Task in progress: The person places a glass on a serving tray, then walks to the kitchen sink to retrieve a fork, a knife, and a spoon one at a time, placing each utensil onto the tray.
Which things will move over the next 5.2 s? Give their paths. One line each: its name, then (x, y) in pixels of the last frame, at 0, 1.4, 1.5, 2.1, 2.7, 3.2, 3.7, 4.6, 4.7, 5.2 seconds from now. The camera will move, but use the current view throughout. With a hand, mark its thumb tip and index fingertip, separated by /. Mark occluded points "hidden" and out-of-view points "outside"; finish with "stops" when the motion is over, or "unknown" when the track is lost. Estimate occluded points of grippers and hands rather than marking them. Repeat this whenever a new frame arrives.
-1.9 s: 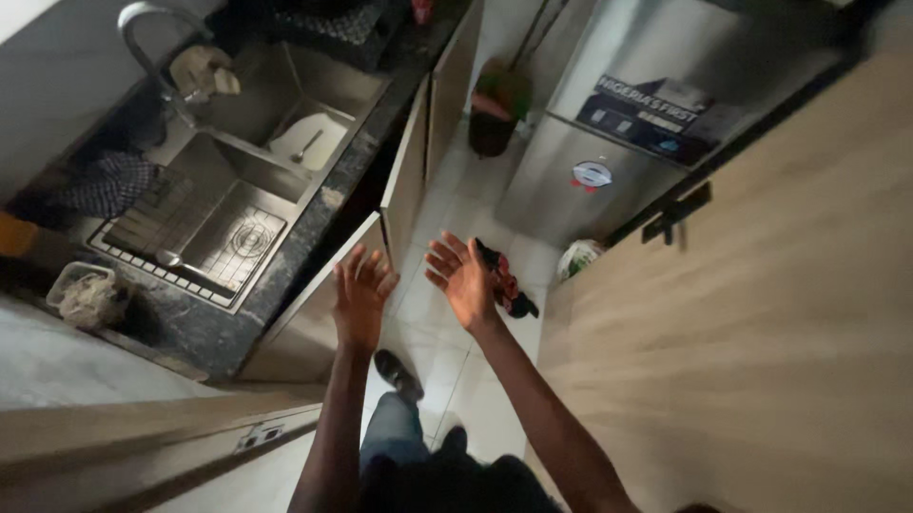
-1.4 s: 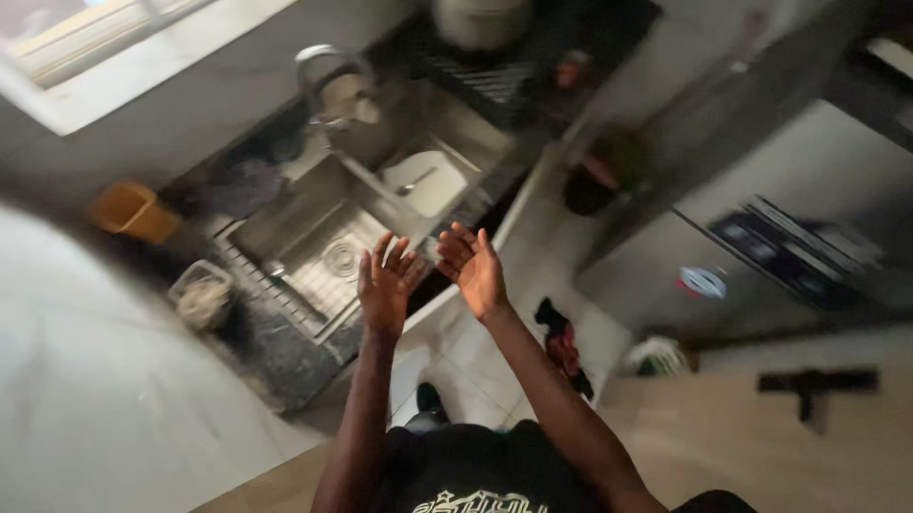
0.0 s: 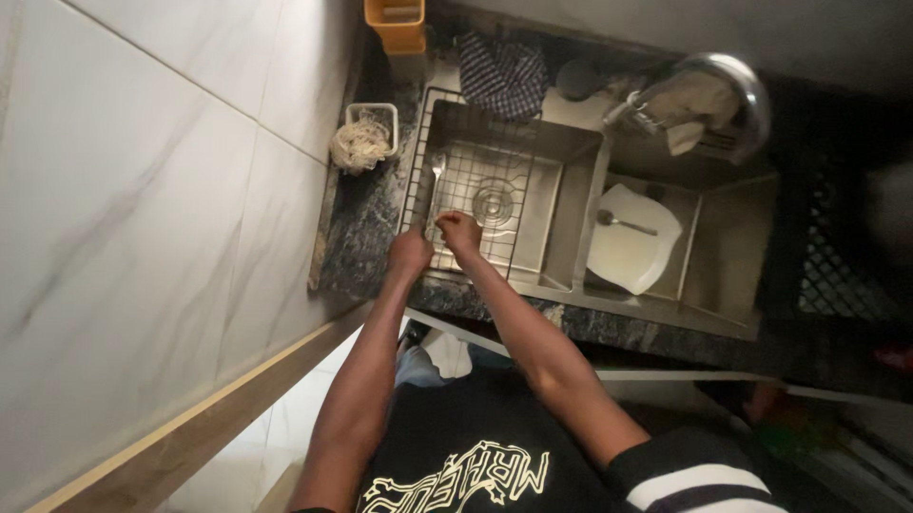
metal spoon: (434, 197) (444, 186) (452, 182) (520, 233) (595, 340) outside outside outside outside outside
left hand: (422, 240)/(422, 224) (439, 237)/(438, 221) (450, 230)/(444, 216) (486, 273)/(492, 265) (542, 362)/(549, 355) outside/(580, 508) outside outside outside outside
right hand: (438, 219)/(437, 220) (446, 213)/(445, 214) (452, 214)/(450, 216) (499, 267)/(498, 260) (558, 361)/(560, 351) outside outside outside outside outside

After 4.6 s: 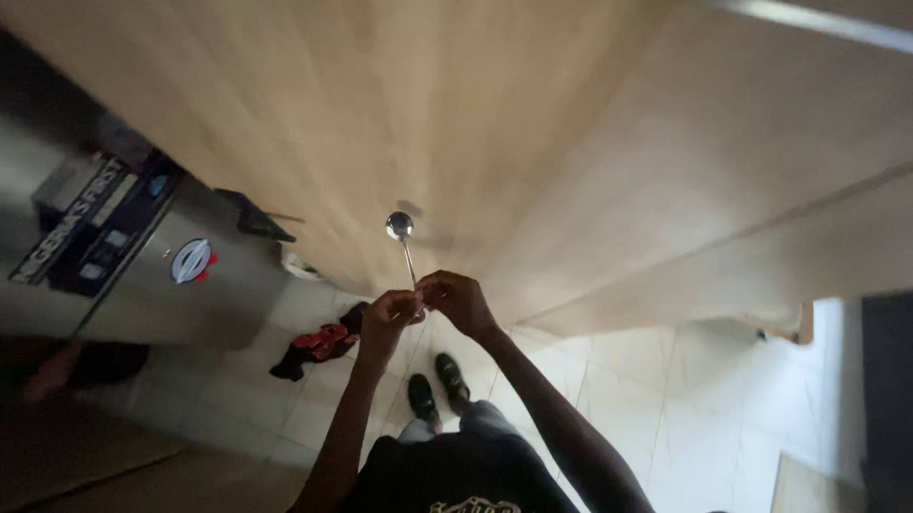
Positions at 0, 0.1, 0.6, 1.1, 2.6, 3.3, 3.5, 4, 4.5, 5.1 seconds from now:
metal spoon: (407, 255) (423, 258) (535, 277) (701, 342) outside outside (912, 290) (847, 269) (733, 267) (704, 274)
left hand: (416, 305)/(417, 297) (427, 307)/(427, 301) (526, 318)/(523, 314) (686, 388)/(680, 381) (904, 347)/(892, 345) outside outside/(906, 323) (853, 295)/(842, 295) (732, 286)/(728, 287) (707, 286)/(704, 286)
right hand: (424, 297)/(420, 288) (437, 297)/(434, 290) (534, 315)/(533, 311) (686, 383)/(686, 377) (910, 344)/(895, 344) outside outside (862, 292)/(849, 291) (741, 283)/(734, 284) (730, 295)/(729, 294)

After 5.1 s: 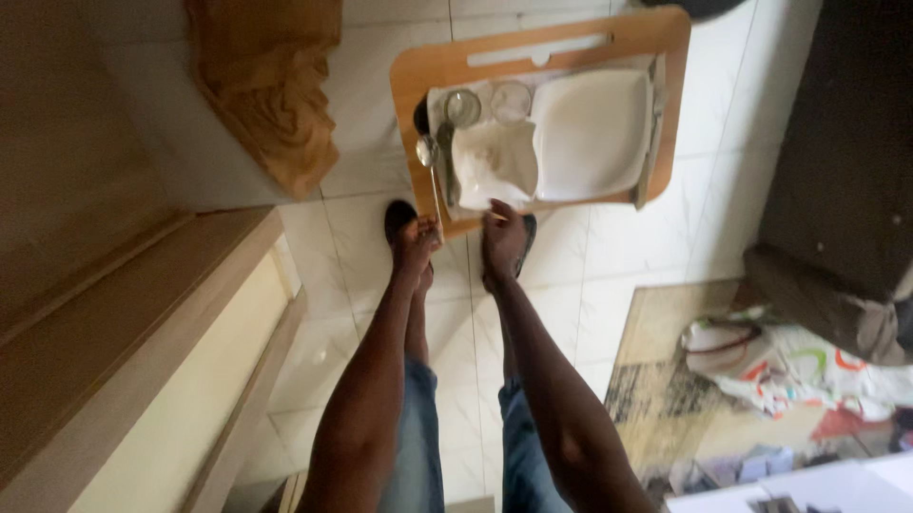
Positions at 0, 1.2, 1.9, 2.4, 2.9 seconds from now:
metal spoon: (432, 182) (446, 165) (457, 165) hidden hidden
left hand: (439, 215)/(440, 207) (462, 211)/(459, 200) (459, 199)/(459, 188) (552, 476)/(685, 291) unknown
right hand: (487, 214)/(491, 203) (540, 173)/(544, 164) (604, 184)/(594, 166) outside unknown

